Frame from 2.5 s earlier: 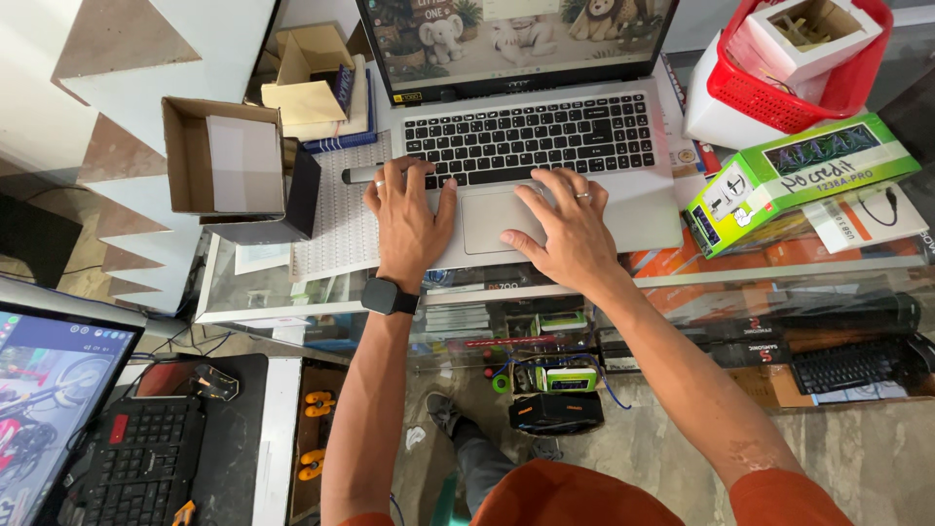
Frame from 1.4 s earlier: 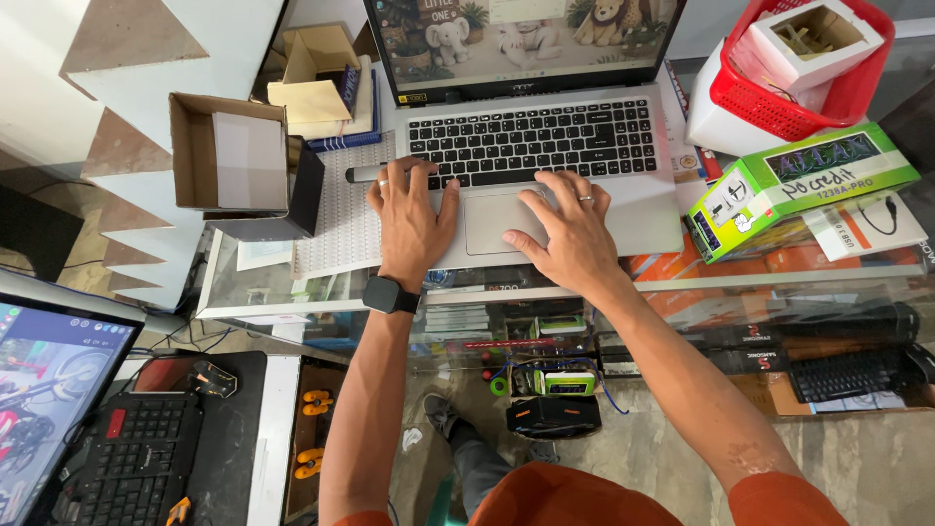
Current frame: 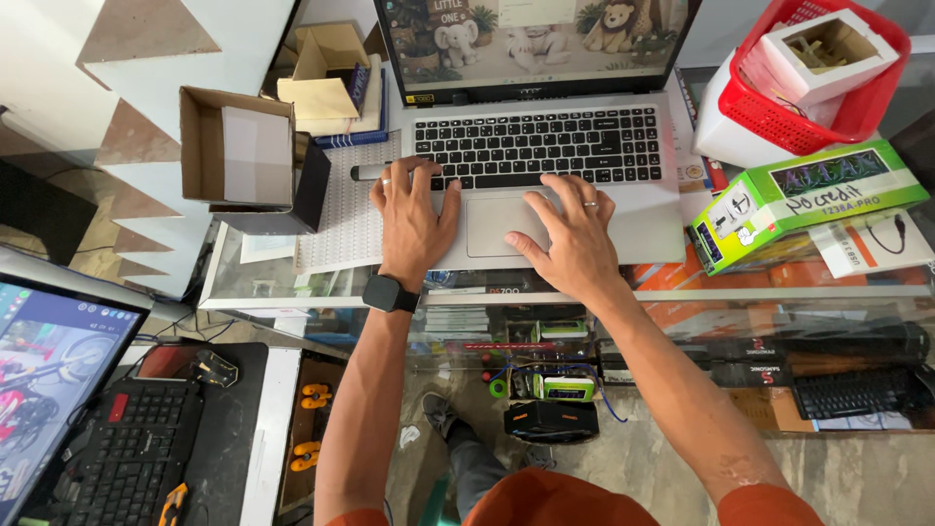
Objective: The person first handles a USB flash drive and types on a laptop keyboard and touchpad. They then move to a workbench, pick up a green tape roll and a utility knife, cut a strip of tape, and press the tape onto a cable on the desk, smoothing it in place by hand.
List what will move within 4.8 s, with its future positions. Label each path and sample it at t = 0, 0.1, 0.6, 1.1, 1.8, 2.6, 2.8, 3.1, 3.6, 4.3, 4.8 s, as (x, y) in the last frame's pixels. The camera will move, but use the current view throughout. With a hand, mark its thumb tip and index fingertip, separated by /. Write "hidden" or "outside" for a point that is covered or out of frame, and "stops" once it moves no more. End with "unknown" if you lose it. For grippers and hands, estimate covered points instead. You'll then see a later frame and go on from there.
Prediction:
black gaming mouse with lights: (216, 368) (216, 368) (216, 368) (216, 368) (216, 368) (216, 368) (204, 364) (206, 366) (196, 391) (157, 473) (157, 473)
left hand: (454, 187)/(439, 171) (455, 187)/(439, 171) (449, 190)/(444, 184) (230, 352)/(223, 354) outside (197, 448)/(177, 448) (205, 449)/(189, 449) (207, 448)/(194, 448) (234, 453)/(222, 452) outside outside
right hand: (508, 239)/(530, 198) (510, 239)/(531, 198) (509, 242)/(521, 215) (299, 370)/(288, 365) (177, 458)/(159, 451) (199, 383)/(182, 362) (215, 375)/(196, 362) (213, 378)/(196, 369) (203, 390)/(184, 376) outside (119, 508)/(111, 523)

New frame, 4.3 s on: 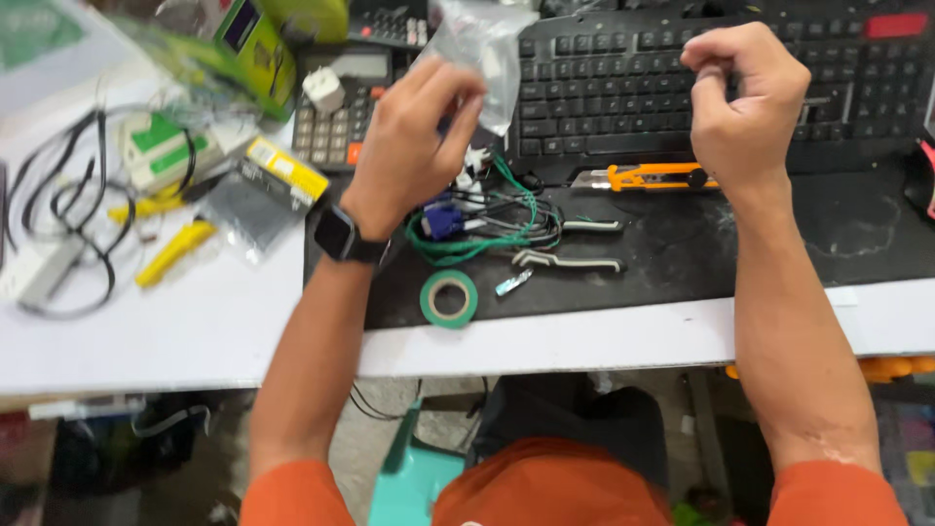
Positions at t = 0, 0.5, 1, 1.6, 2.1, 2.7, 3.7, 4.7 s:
green wire cable with red lead: (489, 226) (489, 226) (489, 226) (489, 226) (476, 229) (557, 224) (510, 196) (491, 176)
left hand: (478, 102)/(476, 93) (452, 118)/(450, 113) (450, 144)/(440, 123) (356, 189)/(364, 181) (377, 210)/(375, 200) (595, 156)/(604, 137) (583, 130)/(567, 22) (516, 103)/(505, 77)
right hand: (720, 67)/(698, 59) (729, 104)/(704, 99) (655, 133)/(653, 125) (628, 141)/(623, 136) (643, 134)/(640, 132) (697, 128)/(662, 120) (662, 127)/(663, 126) (498, 301)/(468, 309)

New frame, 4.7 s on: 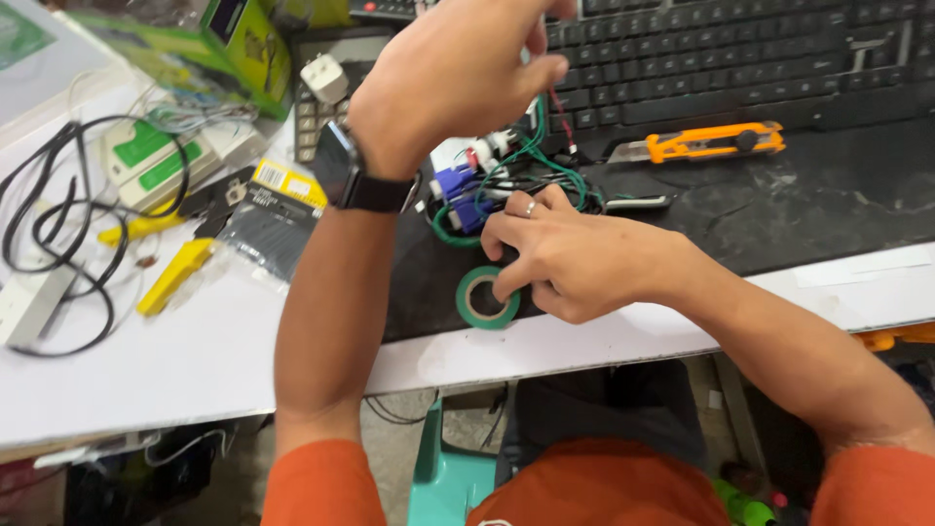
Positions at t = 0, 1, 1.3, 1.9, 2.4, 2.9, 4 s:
green tape roll: (488, 298) (692, 133) (695, 154) (695, 172) (703, 182) (705, 176) (718, 163)
left hand: (557, 67)/(541, 38) (696, 162)/(696, 126) (714, 188)/(699, 151) (723, 211)/(690, 172) (716, 193)/(716, 141) (719, 185)/(723, 146) (734, 187)/(733, 134)
right hand: (545, 293)/(513, 305) (746, 123)/(724, 112) (733, 139)/(713, 127) (724, 165)/(723, 150) (730, 159)/(734, 130) (753, 141)/(791, 118) (744, 130)/(770, 104)

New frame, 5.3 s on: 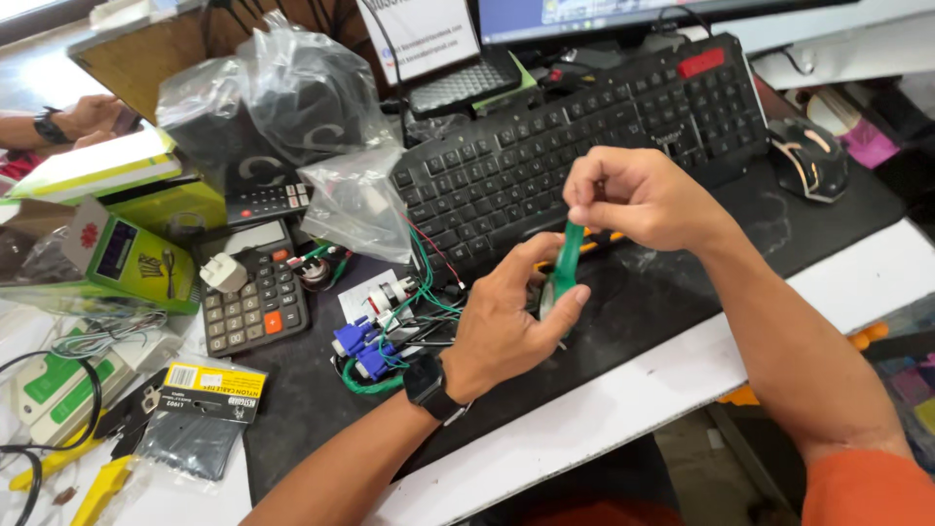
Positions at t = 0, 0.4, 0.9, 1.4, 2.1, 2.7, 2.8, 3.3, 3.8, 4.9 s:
green tape roll: (558, 292) (565, 303) (583, 306) (647, 299) (650, 303) (651, 303) (649, 303) (660, 317) (650, 283) (653, 282)
left hand: (581, 296)/(561, 245) (589, 314)/(582, 288) (608, 306)/(608, 286) (678, 308)/(676, 273) (680, 313)/(677, 278) (681, 314)/(681, 277) (680, 315)/(678, 278) (670, 300)/(681, 269) (659, 295)/(675, 252) (662, 301)/(675, 261)
right hand: (580, 218)/(591, 205) (573, 229)/(574, 219) (734, 125)/(742, 118) (775, 154)/(788, 124) (786, 155)/(803, 127) (791, 155)/(803, 127) (791, 155)/(803, 127) (791, 151)/(814, 130) (782, 149)/(802, 126) (785, 148)/(789, 122)

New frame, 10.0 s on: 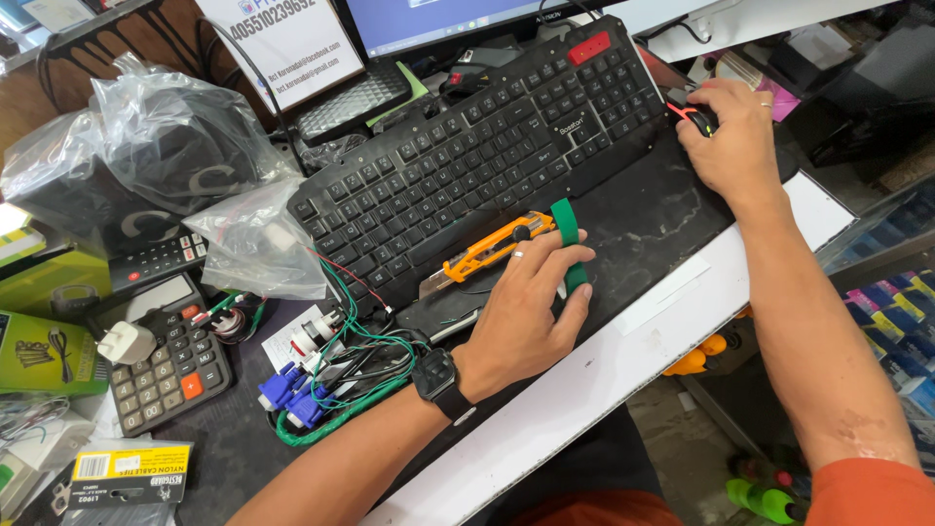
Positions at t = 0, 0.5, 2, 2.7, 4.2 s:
green tape roll: (574, 278) (573, 276) (476, 301) (484, 304) (460, 279)
left hand: (586, 294)/(588, 257) (586, 292)/(588, 256) (477, 270)/(463, 236) (484, 305)/(489, 267) (470, 293)/(462, 226)
right hand: (677, 118)/(684, 91) (670, 118)/(682, 90) (486, 181)/(482, 175) (484, 199)/(482, 192) (531, 259)/(509, 224)

